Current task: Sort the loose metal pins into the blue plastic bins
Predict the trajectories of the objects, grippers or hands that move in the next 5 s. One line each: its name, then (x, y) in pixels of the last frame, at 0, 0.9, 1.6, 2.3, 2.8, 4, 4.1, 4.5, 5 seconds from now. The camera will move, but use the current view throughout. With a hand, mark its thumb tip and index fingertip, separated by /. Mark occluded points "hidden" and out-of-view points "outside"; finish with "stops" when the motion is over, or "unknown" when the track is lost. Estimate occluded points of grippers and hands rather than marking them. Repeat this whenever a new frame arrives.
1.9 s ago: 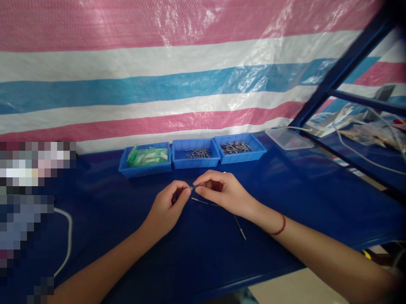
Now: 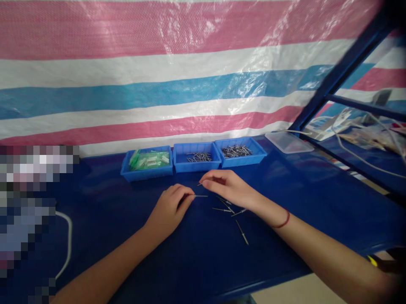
thin metal pin: (199, 196) (194, 192) (191, 192) hidden hidden hidden hidden hidden hidden
thin metal pin: (222, 210) (222, 210) (222, 210) (222, 210) (210, 207) (194, 193) stops
left hand: (192, 198)/(194, 199) (194, 198)/(198, 197) (191, 196)/(188, 194) (215, 230)/(225, 220) (203, 215)/(206, 214) (193, 198)/(188, 188) (193, 197)/(189, 187) (193, 197)/(192, 198) (191, 197)/(191, 196)
right hand: (204, 184)/(202, 186) (198, 194)/(197, 196) (199, 193)/(194, 193) (235, 148)/(227, 157) (218, 162)/(214, 173) (199, 197)/(197, 199) (199, 196)/(196, 198) (196, 200)/(193, 201) (199, 198)/(198, 199)

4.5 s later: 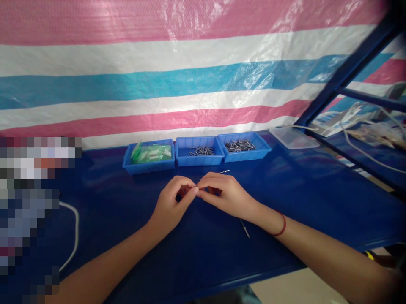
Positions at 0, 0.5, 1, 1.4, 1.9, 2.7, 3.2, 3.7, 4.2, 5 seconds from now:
thin metal pin: (207, 176) (207, 176) (207, 176) (207, 176) (209, 174) (206, 167) (207, 167) (208, 164) (211, 162) hidden
left hand: (195, 191)/(194, 191) (193, 190)/(194, 189) (191, 186)/(192, 186) (196, 189)/(198, 183) (208, 175)/(207, 175) (204, 168)/(204, 167) (204, 168)/(205, 166) (203, 167)/(204, 164) (203, 167)/(204, 164) (224, 196)/(228, 186)
right hand: (199, 193)/(195, 194) (201, 191)/(200, 192) (203, 190)/(204, 188) (235, 144)/(235, 151) (227, 154)/(225, 157) (210, 172)/(207, 177) (211, 172)/(208, 172) (213, 168)/(210, 168) (215, 165)/(213, 163) (246, 137)/(245, 134)

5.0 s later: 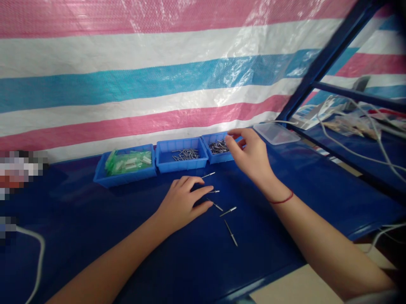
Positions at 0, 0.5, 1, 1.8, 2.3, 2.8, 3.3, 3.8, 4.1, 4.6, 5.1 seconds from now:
thin metal pin: (213, 192) (205, 191) (192, 175) (192, 172) (194, 171) hidden hidden hidden hidden hidden hidden
thin metal pin: (216, 206) (216, 206) (216, 206) (216, 206) (216, 206) (216, 206) (195, 177) (193, 177) (193, 177) (194, 174) hidden
left hand: (210, 203)/(214, 191) (202, 191)/(202, 193) (189, 178)/(186, 168) (189, 177)/(189, 173) (189, 177)/(190, 172) (210, 203)/(213, 199) (192, 181)/(194, 180) (191, 179)/(192, 177) (191, 179)/(191, 176) (190, 177)/(191, 174) (204, 193)/(207, 190)
right hand: (229, 139)/(228, 135) (209, 160)/(206, 163) (196, 181)/(193, 185) (198, 175)/(195, 177) (201, 171)/(200, 176) (227, 140)/(225, 140) (201, 179)/(199, 182) (194, 184)/(193, 186) (195, 183)/(193, 184) (199, 177)/(197, 179) (224, 142)/(221, 145)

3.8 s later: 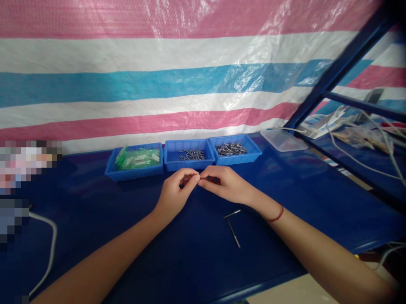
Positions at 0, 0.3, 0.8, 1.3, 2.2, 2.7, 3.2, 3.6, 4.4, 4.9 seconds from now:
thin metal pin: (234, 234) (234, 234) (234, 234) (234, 234) (200, 178) (199, 177) (199, 175) (203, 172) hidden hidden
thin metal pin: (232, 214) (232, 214) (232, 214) (232, 214) (232, 214) (232, 214) (232, 214) (232, 214) (232, 214) (211, 185)
left hand: (197, 178)/(198, 176) (197, 178)/(198, 176) (196, 177)/(197, 174) (209, 192)/(213, 191) (197, 179)/(199, 178) (196, 177)/(194, 172) (196, 176)/(196, 173) (197, 177)/(197, 175) (229, 225)/(227, 211) (206, 187)/(207, 190)
right hand: (200, 184)/(199, 185) (201, 182)/(199, 183) (205, 177)/(204, 178) (232, 145)/(229, 147) (211, 170)/(207, 174) (201, 183)/(198, 187) (203, 178)/(200, 179) (205, 175)/(204, 174) (224, 148)/(223, 144) (211, 167)/(209, 170)

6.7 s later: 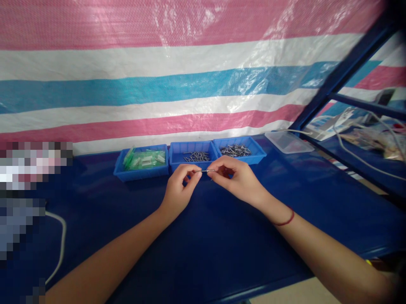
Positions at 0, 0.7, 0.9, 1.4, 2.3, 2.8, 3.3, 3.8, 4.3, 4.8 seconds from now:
thin metal pin: (217, 178) (217, 178) (217, 178) (214, 180) (201, 174) (201, 175) (204, 170) hidden hidden hidden
left hand: (199, 175)/(200, 171) (203, 178)/(206, 174) (211, 188)/(217, 179) (211, 188)/(214, 187) (201, 176)/(196, 165) (201, 175)/(200, 175) (200, 174)/(200, 173) (202, 176)/(204, 172) (202, 177)/(203, 180) (174, 199)/(160, 216)
right hand: (210, 174)/(209, 173) (238, 140)/(237, 140) (236, 142)/(235, 144) (227, 155)/(222, 159) (204, 180)/(203, 184) (203, 180)/(201, 183) (208, 173)/(208, 174) (238, 144)/(235, 145) (222, 158)/(223, 166) (188, 202)/(199, 208)

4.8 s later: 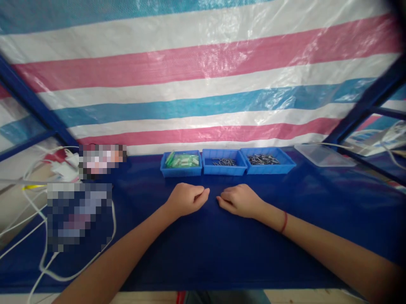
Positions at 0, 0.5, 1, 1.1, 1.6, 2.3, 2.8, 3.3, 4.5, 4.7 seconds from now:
blue plastic bin: (181, 164) (181, 164) (181, 164) (182, 165) (177, 179) (190, 206) (248, 196) (244, 190) (169, 169) (176, 163)
pile of green plastic packets: (182, 160) (182, 160) (182, 160) (183, 160) (179, 175) (192, 206) (227, 197) (219, 197) stops
left hand: (210, 191)/(197, 204) (209, 194)/(201, 200) (197, 184)/(199, 181) (191, 177)/(190, 171) (172, 192)/(179, 186) (191, 225)/(191, 198) (233, 213)/(215, 179) (217, 201)/(214, 181) (166, 178)/(179, 171) (172, 172)/(186, 166)
right hand: (219, 198)/(229, 205) (213, 193)/(222, 202) (214, 194)/(224, 205) (213, 194)/(224, 205) (214, 196)/(225, 205) (211, 232)/(209, 182) (246, 206)/(245, 170) (238, 195)/(229, 164) (243, 222)/(231, 185) (243, 226)/(229, 186)

